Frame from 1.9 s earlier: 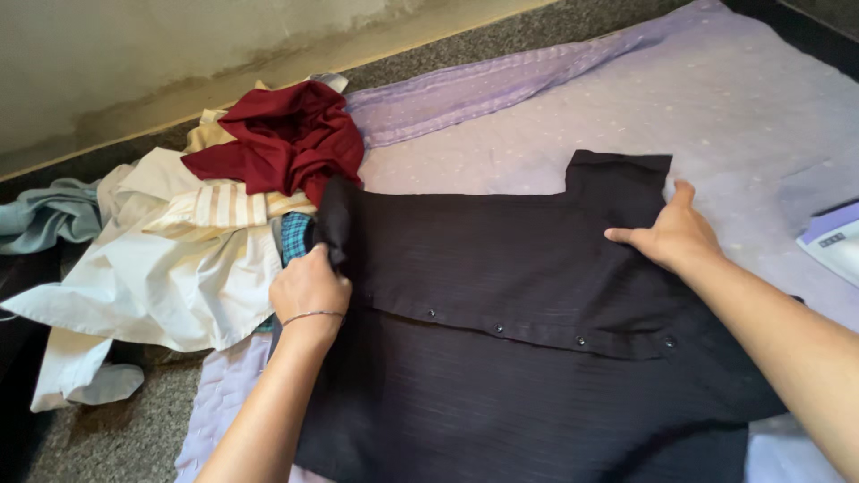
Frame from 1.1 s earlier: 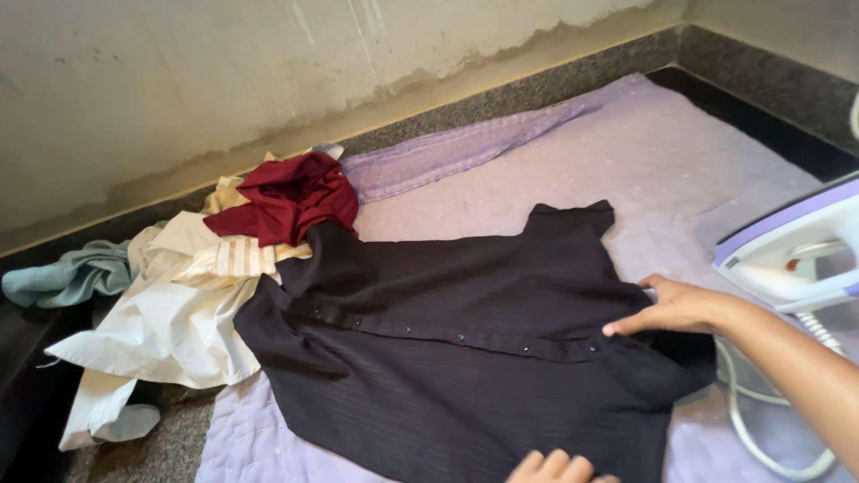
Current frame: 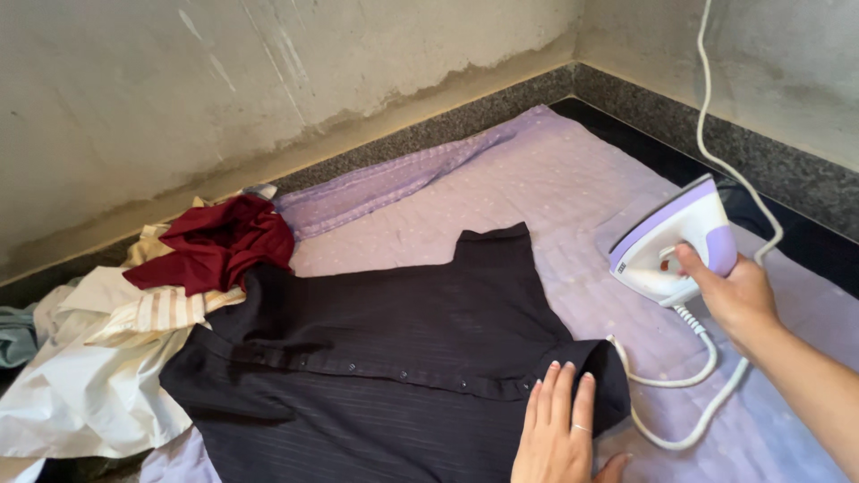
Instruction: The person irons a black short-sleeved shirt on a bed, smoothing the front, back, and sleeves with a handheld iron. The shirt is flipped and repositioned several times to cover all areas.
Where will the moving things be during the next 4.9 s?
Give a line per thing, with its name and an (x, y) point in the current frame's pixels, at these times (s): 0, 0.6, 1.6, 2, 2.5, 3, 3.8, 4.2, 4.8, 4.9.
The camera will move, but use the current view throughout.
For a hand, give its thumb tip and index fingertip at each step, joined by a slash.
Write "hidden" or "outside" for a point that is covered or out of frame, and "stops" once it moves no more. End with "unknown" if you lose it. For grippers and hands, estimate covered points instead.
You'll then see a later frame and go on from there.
white and purple iron: (674, 247) (783, 232) (645, 430) (608, 411) (616, 412) (626, 417) (641, 370) (663, 387) (651, 365) (637, 362)
left hand: (618, 461)/(585, 385) (733, 467)/(717, 410) outside/(470, 420) outside/(470, 420) outside outside (565, 455)/(555, 403) (555, 463)/(548, 422) stops
right hand: (681, 253)/(683, 269) (777, 214)/(801, 228) (581, 409)/(602, 380) (549, 401)/(564, 370) (560, 411)/(573, 376) (567, 412)/(582, 382) (580, 357)/(594, 330) (606, 381)/(619, 355) (599, 369)/(603, 340) (584, 367)/(587, 337)

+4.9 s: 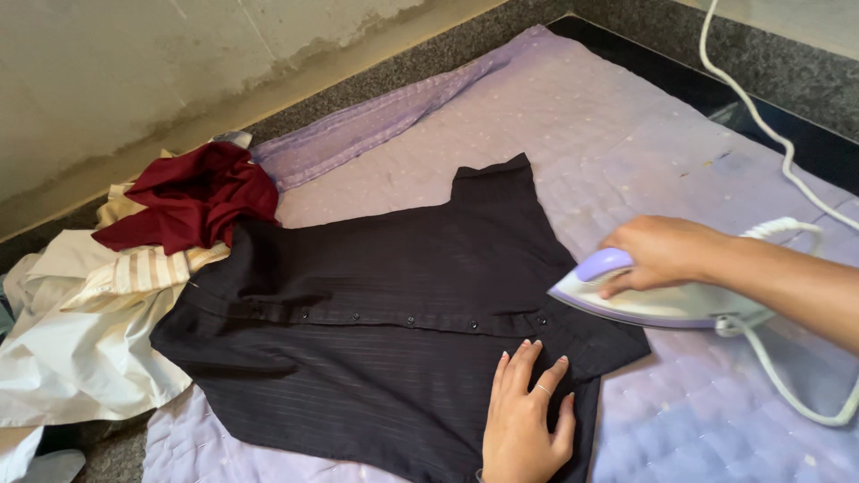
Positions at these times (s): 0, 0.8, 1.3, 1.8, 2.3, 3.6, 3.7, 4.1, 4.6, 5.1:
white and purple iron: (651, 291) (605, 296) (713, 316) (594, 286) (501, 239) (505, 257) (488, 260) (506, 213) (472, 228) (490, 231)
left hand: (569, 398)/(564, 360) (566, 402)/(563, 364) (565, 401)/(563, 364) (498, 351)/(486, 315) (464, 345)/(423, 310) (462, 351)/(422, 311) (463, 350)/(423, 311) (463, 351)/(424, 312) (465, 350)/(425, 311) (470, 353)/(429, 312)
right hand: (603, 301)/(604, 269) (559, 297)/(564, 268) (638, 298)/(651, 268) (539, 240)/(544, 206) (490, 210)/(495, 187) (491, 228)/(491, 202) (488, 234)/(488, 211) (499, 178)/(504, 160) (483, 205)/(481, 189) (493, 218)/(488, 199)

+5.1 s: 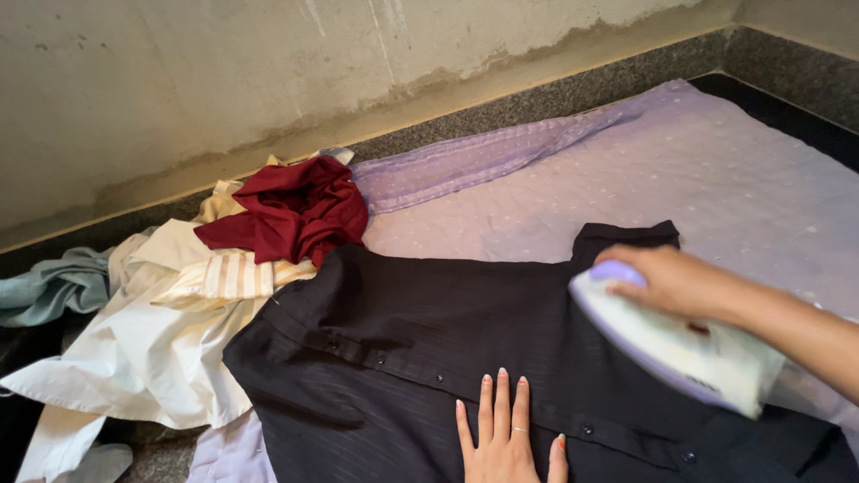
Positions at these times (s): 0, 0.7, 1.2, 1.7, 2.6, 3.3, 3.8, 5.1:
black short-sleeved shirt: (497, 376) (497, 376) (497, 376) (497, 376) (503, 401) (535, 420) (593, 398) (675, 64)
white and purple iron: (675, 338) (770, 252) outside outside outside stops
left hand: (557, 443)/(515, 383) (547, 433)/(509, 378) (542, 428)/(509, 378) (556, 437)/(522, 379) (538, 423)/(511, 372) (704, 409)/(792, 310) (594, 224)/(575, 187) outside
right hand: (608, 291)/(600, 266) (761, 209)/(787, 200) outside outside outside/(819, 482) (747, 410)/(709, 355) (729, 306)/(701, 265) outside

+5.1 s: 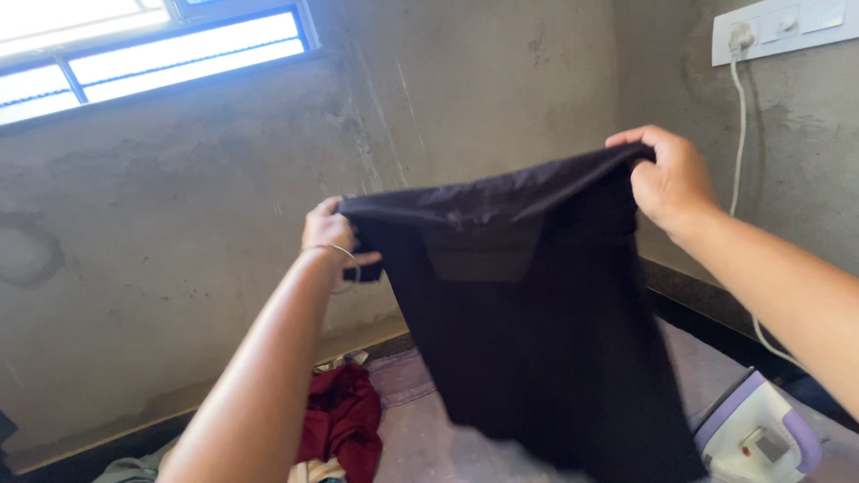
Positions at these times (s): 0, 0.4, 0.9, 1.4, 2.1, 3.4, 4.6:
black short-sleeved shirt: (537, 315) (460, 329) (496, 481) outside outside outside outside
white and purple iron: (754, 436) (754, 436) (754, 436) (754, 436) (754, 436) (754, 436) outside
left hand: (347, 219)/(359, 198) (297, 328)/(319, 309) outside outside outside outside outside
right hand: (644, 169)/(610, 148) (598, 317)/(554, 293) outside outside outside outside outside

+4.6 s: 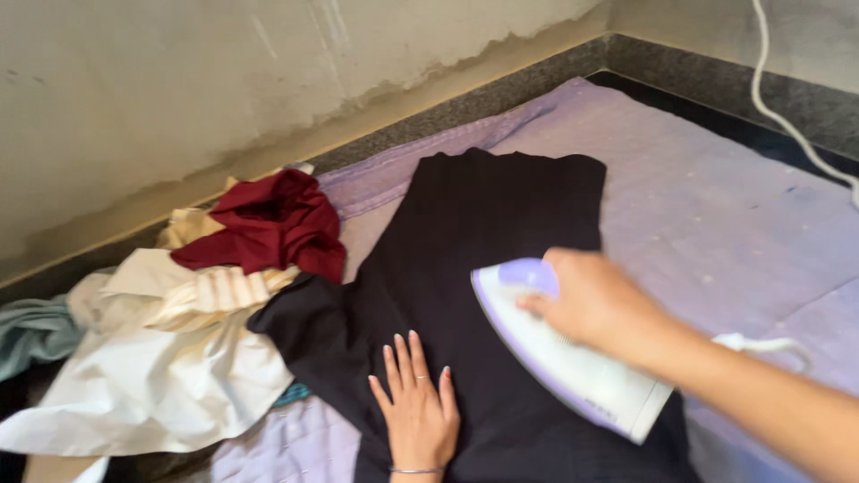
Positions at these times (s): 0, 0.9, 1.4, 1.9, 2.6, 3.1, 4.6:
white and purple iron: (570, 346) (552, 404) (563, 382) (610, 446) (592, 424) (598, 432) (554, 408)
left hand: (446, 369)/(408, 333) (432, 374)/(415, 337) (431, 372)/(414, 337) (431, 372)/(421, 341) (447, 385)/(431, 346) (448, 385)/(431, 343) (440, 387)/(424, 348)
right hand: (523, 302)/(550, 282) (507, 374)/(480, 335) (522, 349)/(493, 311) (557, 411)/(522, 369) (549, 392)/(515, 355) (551, 406)/(519, 365) (509, 366)/(490, 327)

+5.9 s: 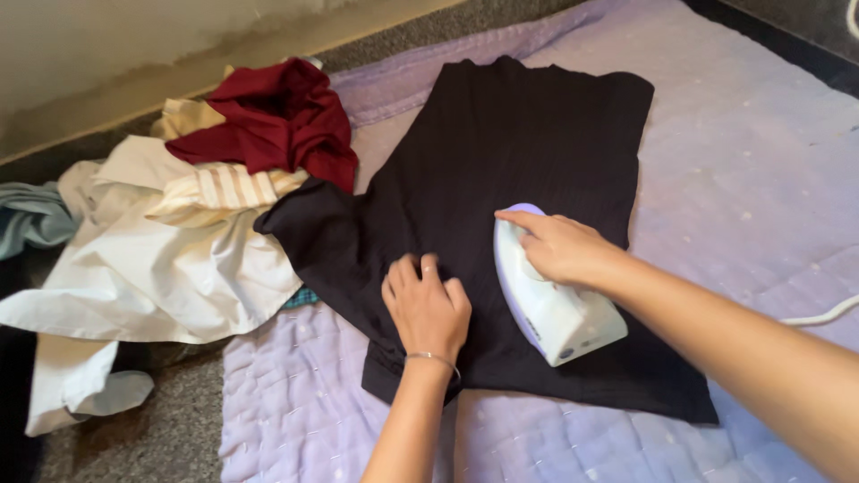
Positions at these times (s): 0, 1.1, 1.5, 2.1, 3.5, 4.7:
white and purple iron: (550, 288) (559, 282) (569, 258) (577, 242) (589, 203) (555, 239)
left hand: (449, 282)/(435, 258) (448, 277)/(434, 244) (448, 277)/(433, 244) (446, 277)/(432, 243) (439, 279)/(425, 242) (417, 281)/(397, 246)
right hand: (520, 236)/(496, 208) (537, 225)/(512, 211) (547, 199)/(531, 190) (564, 196)/(551, 174) (570, 147)/(559, 139) (527, 199)/(508, 168)

